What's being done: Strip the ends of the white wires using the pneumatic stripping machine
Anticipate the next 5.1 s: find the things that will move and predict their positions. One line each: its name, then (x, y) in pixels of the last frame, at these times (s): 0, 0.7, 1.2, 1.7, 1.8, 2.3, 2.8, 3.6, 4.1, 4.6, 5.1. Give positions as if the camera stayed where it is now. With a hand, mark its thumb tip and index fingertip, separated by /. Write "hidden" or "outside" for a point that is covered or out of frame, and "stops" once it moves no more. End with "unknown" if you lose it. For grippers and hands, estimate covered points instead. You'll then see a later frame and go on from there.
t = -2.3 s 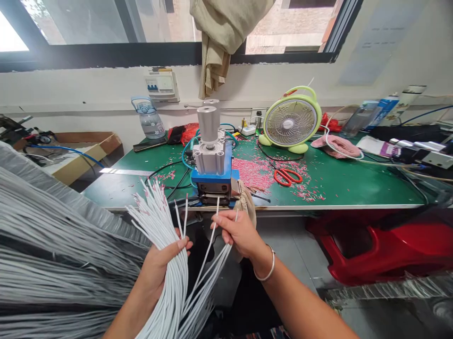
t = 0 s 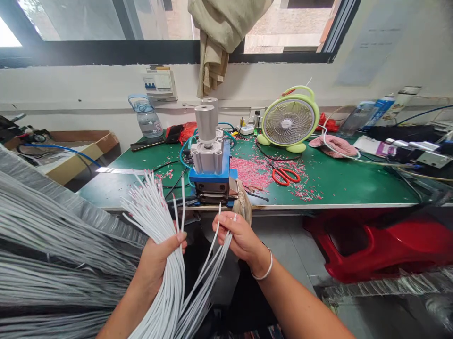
large bundle of white wires: (170, 254) (159, 259) (173, 260) (163, 248) (167, 249) (177, 266) (159, 251) (168, 250) (165, 248) (167, 246) (170, 264)
small bunch of white wires: (217, 256) (215, 246) (211, 267) (216, 251) (218, 253) (210, 274) (217, 249) (217, 260) (215, 246) (214, 260) (214, 265)
left hand: (186, 233)/(179, 228) (170, 237)/(165, 229) (189, 243)/(185, 237) (168, 221)/(165, 213) (176, 227)/(169, 219) (204, 252)/(197, 247) (156, 214)/(156, 211) (176, 227)/(172, 222) (169, 216)/(166, 212) (176, 225)/(171, 220) (188, 247)/(179, 241)
right hand: (220, 216)/(217, 226) (216, 199)/(210, 203) (199, 222)/(194, 231) (216, 202)/(212, 208) (217, 207)/(212, 216) (195, 232)/(193, 246) (214, 203)/(209, 204) (212, 216)/(211, 220) (212, 200)/(207, 203) (209, 218)/(203, 224) (209, 227)/(202, 229)

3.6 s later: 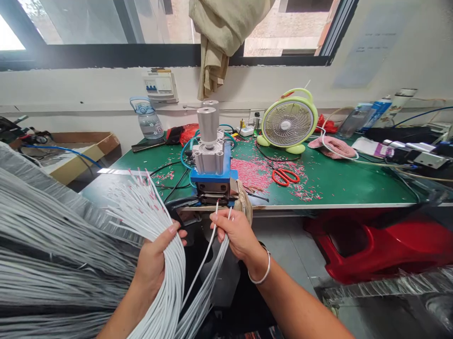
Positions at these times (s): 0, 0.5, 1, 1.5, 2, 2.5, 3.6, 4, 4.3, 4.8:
large bundle of white wires: (171, 250) (168, 247) (169, 246) (172, 263) (178, 277) (161, 266) (174, 235) (185, 249) (171, 248) (171, 245)
small bunch of white wires: (218, 259) (217, 245) (215, 259) (215, 264) (205, 239) (212, 242) (218, 240) (214, 253) (215, 247) (215, 248)
left hand: (178, 227)/(174, 222) (172, 216)/(168, 212) (178, 225)/(173, 220) (190, 246)/(181, 241) (201, 273)/(188, 258) (175, 246)/(166, 238) (176, 205)/(173, 204) (198, 232)/(193, 225) (180, 222)/(173, 219) (176, 220)/(174, 217)
right hand: (213, 215)/(212, 220) (213, 201)/(208, 203) (210, 217)/(204, 224) (211, 226)/(203, 229) (207, 212)/(203, 217) (212, 199)/(208, 205) (218, 197)/(216, 205) (207, 220)/(201, 221) (212, 207)/(207, 214) (215, 207)/(212, 215)

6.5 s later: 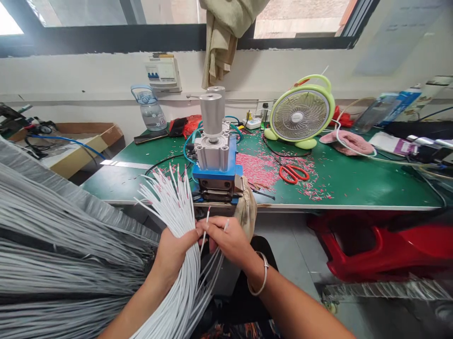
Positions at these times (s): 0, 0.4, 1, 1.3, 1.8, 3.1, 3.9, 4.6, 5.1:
large bundle of white wires: (188, 245) (178, 230) (181, 247) (181, 266) (172, 255) (175, 244) (172, 266) (186, 266) (172, 253)
small bunch of white wires: (216, 262) (218, 242) (216, 253) (216, 256) (218, 245) (220, 251) (220, 244) (219, 265) (219, 247)
left hand: (203, 229)/(199, 223) (180, 198)/(175, 196) (194, 227)/(186, 221) (196, 250)/(188, 243) (181, 231)/(174, 226) (179, 220)/(177, 215) (180, 245)/(172, 238) (203, 250)/(198, 245) (177, 227)/(176, 222)
right hand: (205, 222)/(200, 229) (219, 193)/(214, 199) (211, 217)/(207, 223) (208, 214)/(205, 220) (220, 199)/(214, 203) (223, 206)/(217, 218) (219, 197)/(214, 202) (207, 223)/(202, 227) (222, 198)/(217, 204)

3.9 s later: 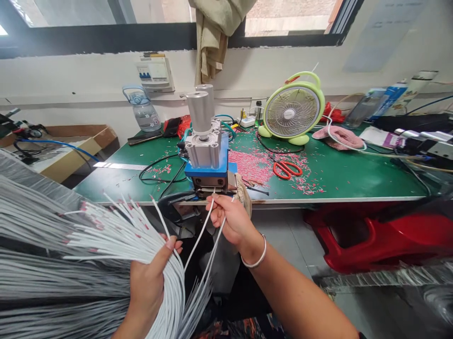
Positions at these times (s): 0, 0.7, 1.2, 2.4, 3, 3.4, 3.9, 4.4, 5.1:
large bundle of white wires: (167, 264) (182, 264) (167, 251) (169, 249) (177, 252) (179, 248) (173, 246) (182, 256) (170, 246)
small bunch of white wires: (214, 240) (214, 261) (214, 242) (216, 244) (217, 253) (215, 245) (216, 251) (213, 253) (214, 245)
left hand: (175, 242)/(167, 236) (198, 247)/(194, 243) (172, 225)/(170, 221) (179, 222)/(172, 218) (191, 232)/(181, 223) (191, 228)/(186, 222) (185, 226)/(179, 218) (199, 243)/(194, 237) (181, 223)/(174, 218)
right hand: (213, 194)/(208, 199) (201, 220)/(196, 224) (215, 195)/(211, 201) (212, 197)/(209, 202) (211, 211)/(209, 222) (210, 201)/(206, 207) (211, 209)/(207, 218) (203, 213)/(199, 223) (212, 202)/(208, 211)

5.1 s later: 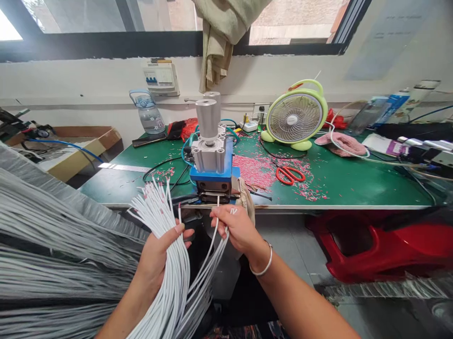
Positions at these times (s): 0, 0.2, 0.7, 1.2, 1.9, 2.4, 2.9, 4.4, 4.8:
large bundle of white wires: (173, 250) (181, 248) (171, 234) (170, 239) (175, 266) (178, 274) (176, 270) (167, 247) (183, 252)
small bunch of white wires: (217, 250) (217, 253) (219, 244) (218, 250) hidden hidden hidden (206, 230) (213, 244)
small beige cloth: (246, 201) (246, 201) (246, 201) (246, 201) (246, 201) (258, 224) (269, 227) (241, 203) (241, 203)
left hand: (185, 226)/(177, 221) (196, 231)/(188, 226) (172, 205)/(168, 203) (171, 213)/(171, 208) (187, 243)/(180, 238) (192, 257)/(185, 249) (190, 255)/(184, 250) (178, 224)/(169, 218) (200, 243)/(196, 232)
right hand: (215, 206)/(212, 215) (207, 221)/(203, 225) (219, 199)/(214, 204) (219, 208)/(214, 215) (236, 251)/(235, 252) (251, 238)/(249, 237) (257, 229)/(251, 224) (220, 199)/(215, 202) (210, 217)/(204, 218)

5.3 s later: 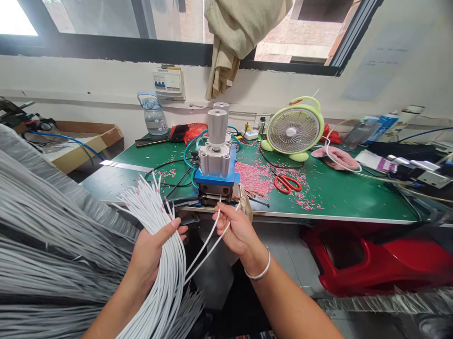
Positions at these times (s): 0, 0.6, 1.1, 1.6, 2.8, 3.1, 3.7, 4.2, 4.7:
large bundle of white wires: (170, 245) (182, 249) (173, 230) (185, 244) (177, 248) (181, 266) (167, 259) (174, 281) (156, 272)
small bunch of white wires: (214, 235) (210, 259) (213, 240) (217, 259) (215, 252) (212, 259) (214, 244) (205, 246) (211, 237)
left hand: (180, 222)/(174, 219) (197, 234)/(191, 232) (179, 203)/(173, 200) (198, 224)/(192, 219) (193, 232)/(186, 229) (198, 260)/(191, 259) (181, 242)/(174, 238) (191, 284)/(186, 285) (168, 253)/(163, 249)
right hand: (219, 203)/(215, 209) (203, 224)/(198, 232) (218, 202)/(215, 206) (207, 224)/(203, 222) (215, 225)/(211, 235) (205, 225)/(200, 231) (217, 208)/(212, 211) (206, 224)/(201, 225) (220, 202)/(217, 206)

